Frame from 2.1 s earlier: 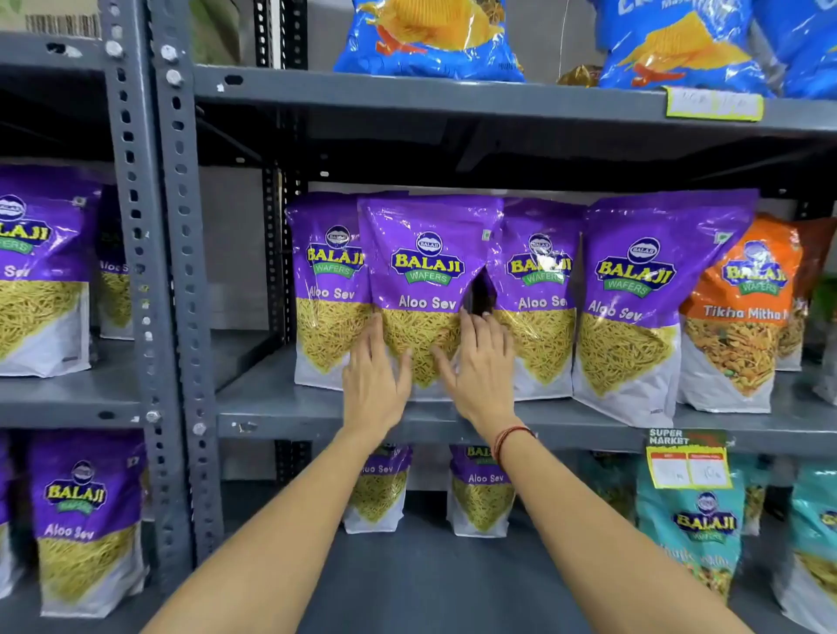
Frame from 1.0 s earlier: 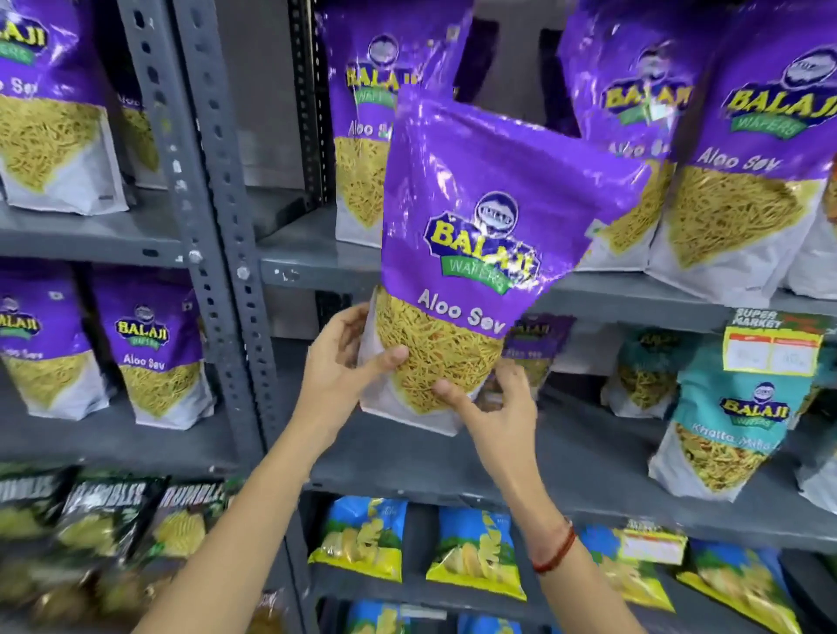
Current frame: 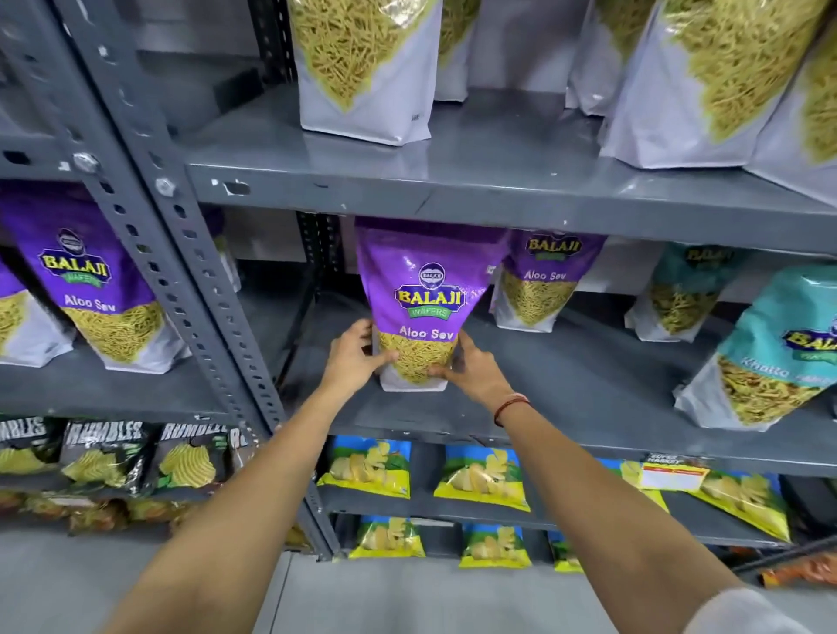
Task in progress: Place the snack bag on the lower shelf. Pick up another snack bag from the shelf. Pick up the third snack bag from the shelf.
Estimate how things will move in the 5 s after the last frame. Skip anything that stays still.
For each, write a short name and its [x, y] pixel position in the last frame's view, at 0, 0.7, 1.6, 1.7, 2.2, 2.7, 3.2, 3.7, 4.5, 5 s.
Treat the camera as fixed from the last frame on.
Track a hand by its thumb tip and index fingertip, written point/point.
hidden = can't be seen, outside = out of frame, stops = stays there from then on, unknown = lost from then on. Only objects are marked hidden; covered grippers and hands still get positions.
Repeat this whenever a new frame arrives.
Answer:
purple Balaji Aloo Sev bag: [713, 55] [713, 55] outside outside outside [636, 244] [562, 334] stops
purple Balaji Aloo Sev bag: [804, 111] [804, 111] [804, 111] [804, 111] [804, 111] [804, 111] [804, 111] [804, 111] outside outside
left hand: [399, 357]/[380, 332] [589, 162]/[594, 123] [688, 136]/[650, 90] [676, 142]/[639, 101] [640, 236]/[631, 141] [560, 426]/[549, 349] [533, 421]/[522, 377] [527, 397]/[511, 369] outside/[796, 29] [729, 107]/[723, 113]
right hand: [427, 370]/[452, 328] [677, 200]/[686, 175] [731, 138]/[754, 90] [716, 124]/[753, 92] [718, 174]/[785, 80] [604, 412]/[663, 344] [554, 412]/[584, 364] [571, 385]/[592, 356] outside outside

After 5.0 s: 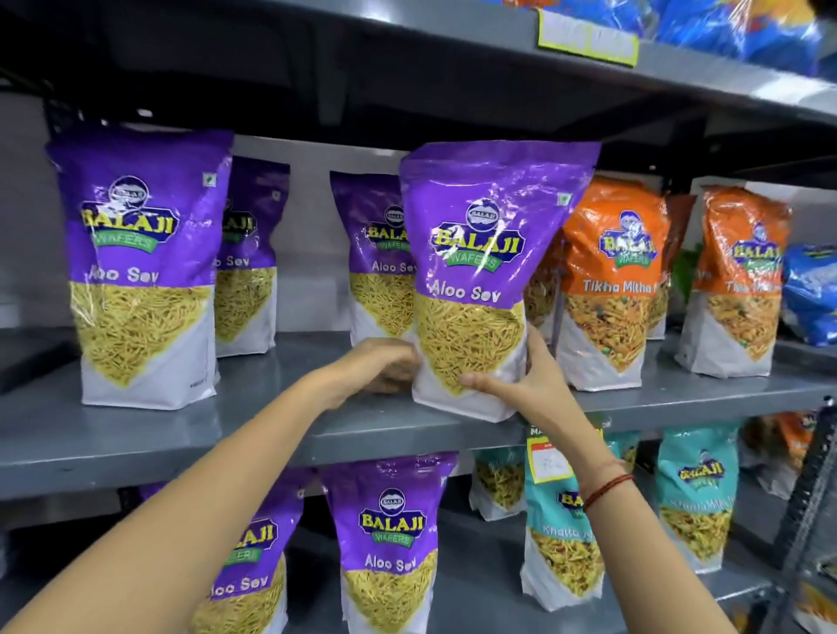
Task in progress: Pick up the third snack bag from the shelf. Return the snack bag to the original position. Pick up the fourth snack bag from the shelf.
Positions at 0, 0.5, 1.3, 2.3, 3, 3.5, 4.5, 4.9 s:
purple Balaji Aloo Sev bag: [477, 280] [416, 276] [412, 277] [414, 365] stops
purple Balaji Aloo Sev bag: [144, 271] [144, 271] [144, 271] [155, 274] [181, 273] [183, 275] [187, 370] [187, 370]
left hand: [421, 358]/[423, 360] [375, 392]/[359, 372] [378, 404]/[358, 379] [103, 348]/[116, 341] [119, 407]/[132, 362] [111, 408]/[136, 358] [139, 521]/[143, 493] outside/[152, 597]
right hand: [461, 380]/[498, 318] [434, 392]/[431, 349] [432, 397]/[432, 351] [155, 388]/[239, 328] [207, 409]/[232, 368] [195, 410]/[232, 366] [190, 511]/[199, 489] outside/[304, 584]

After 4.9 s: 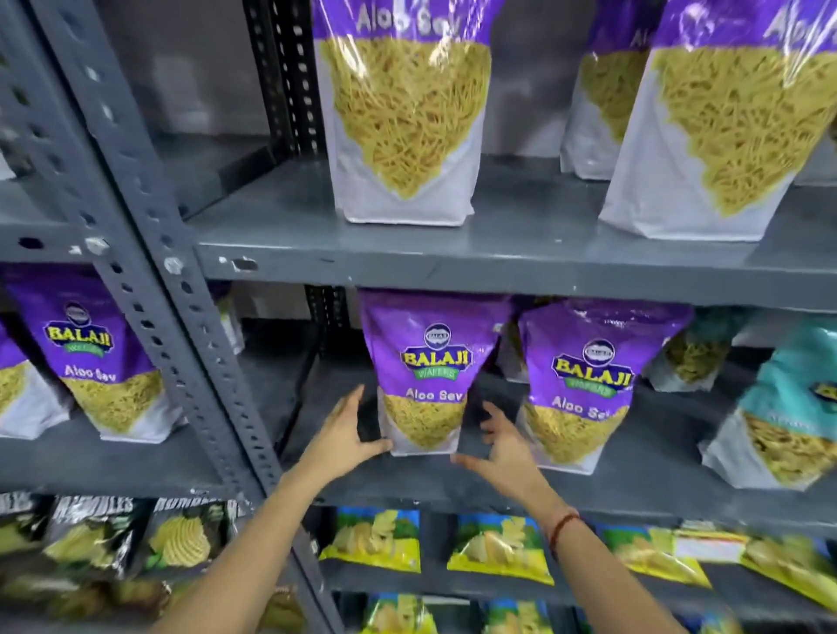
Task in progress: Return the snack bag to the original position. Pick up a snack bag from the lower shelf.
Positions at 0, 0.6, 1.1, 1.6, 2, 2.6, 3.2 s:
purple Balaji Aloo Sev bag: [430, 374] [426, 372] [399, 377] [414, 375] stops
left hand: [392, 442]/[358, 386] [392, 449]/[385, 411] [371, 460]/[368, 429] [384, 458]/[374, 424] [384, 457]/[374, 424] [399, 485]/[394, 470] [532, 462]/[514, 421]
right hand: [452, 458]/[483, 404] [424, 455]/[451, 412] [409, 465]/[439, 414] [425, 464]/[446, 418] [427, 461]/[447, 418] [487, 474]/[495, 465] [572, 467]/[588, 425]

